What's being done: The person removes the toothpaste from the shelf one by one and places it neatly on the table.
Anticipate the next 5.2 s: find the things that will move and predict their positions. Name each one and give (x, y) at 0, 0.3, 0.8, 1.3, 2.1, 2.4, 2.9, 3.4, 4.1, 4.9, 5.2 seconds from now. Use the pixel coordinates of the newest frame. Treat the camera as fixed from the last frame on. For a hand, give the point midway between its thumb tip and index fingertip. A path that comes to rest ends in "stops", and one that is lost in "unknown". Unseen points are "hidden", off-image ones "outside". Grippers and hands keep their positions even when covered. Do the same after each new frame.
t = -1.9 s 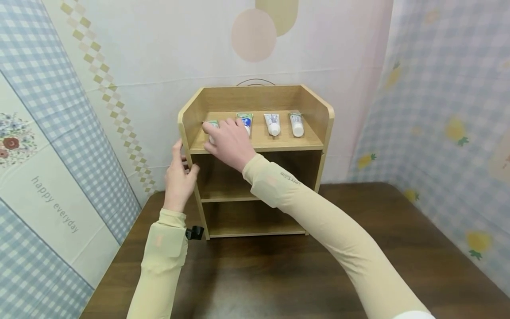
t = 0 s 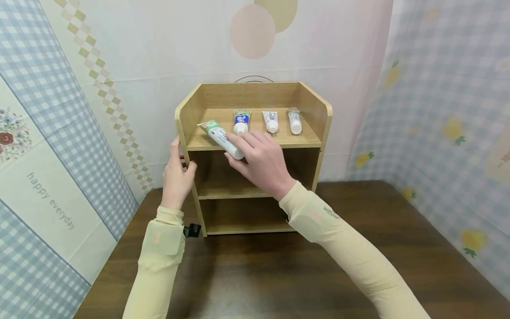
white and green toothpaste tube: (222, 140) (229, 146) (233, 151) (249, 164) (281, 188) (294, 197) (320, 201) (346, 207) (354, 206) (346, 205) (343, 205)
right hand: (229, 144) (237, 151) (245, 160) (266, 177) (301, 202) (315, 211) (341, 218) (367, 227) (373, 223) (358, 215) (352, 212)

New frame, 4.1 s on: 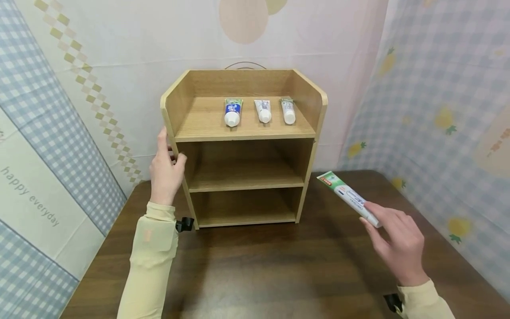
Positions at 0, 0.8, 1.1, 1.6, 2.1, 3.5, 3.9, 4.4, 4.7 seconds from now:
white and green toothpaste tube: (349, 197) (339, 194) (334, 195) (326, 193) (320, 196) (312, 202) (311, 202) (313, 208) (313, 208)
right hand: (367, 212) (351, 205) (345, 202) (336, 198) (328, 197) (318, 209) (317, 210) (318, 207) (316, 202)

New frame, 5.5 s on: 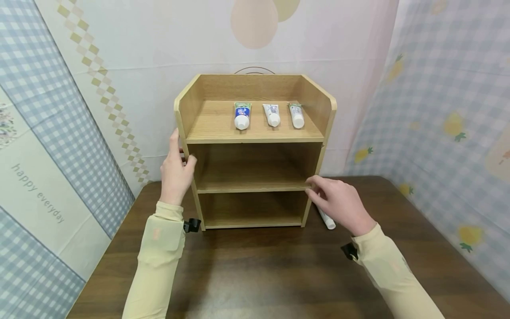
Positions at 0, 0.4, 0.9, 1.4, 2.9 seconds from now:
right hand: (308, 188) (291, 172) (271, 145) (255, 124) (240, 118)

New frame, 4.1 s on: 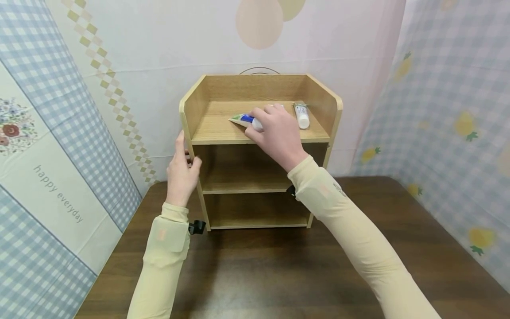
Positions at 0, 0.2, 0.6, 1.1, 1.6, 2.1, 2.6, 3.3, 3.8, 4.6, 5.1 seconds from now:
blue and green toothpaste tube: (247, 121) (248, 121) (255, 127) (259, 131) (265, 139) (281, 149) (316, 166) (339, 178) (357, 178) (375, 180) (380, 182)
right hand: (254, 123) (255, 123) (262, 125) (269, 130) (278, 140) (296, 152) (336, 176) (359, 188) (378, 188) (396, 192) (400, 190)

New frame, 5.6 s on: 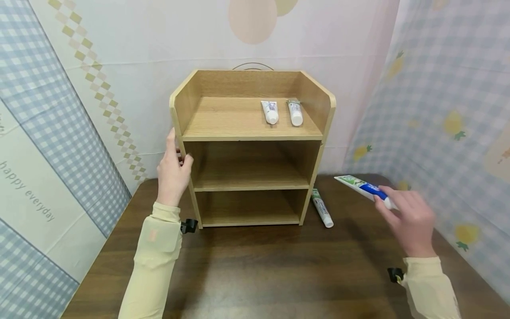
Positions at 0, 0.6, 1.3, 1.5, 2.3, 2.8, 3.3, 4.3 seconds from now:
blue and green toothpaste tube: (365, 189) (363, 188) (353, 190) (350, 192) (346, 196) (340, 196) (336, 199) (341, 212)
right hand: (379, 193) (374, 193) (363, 190) (360, 192) (355, 196) (351, 201) (346, 210) (345, 205)

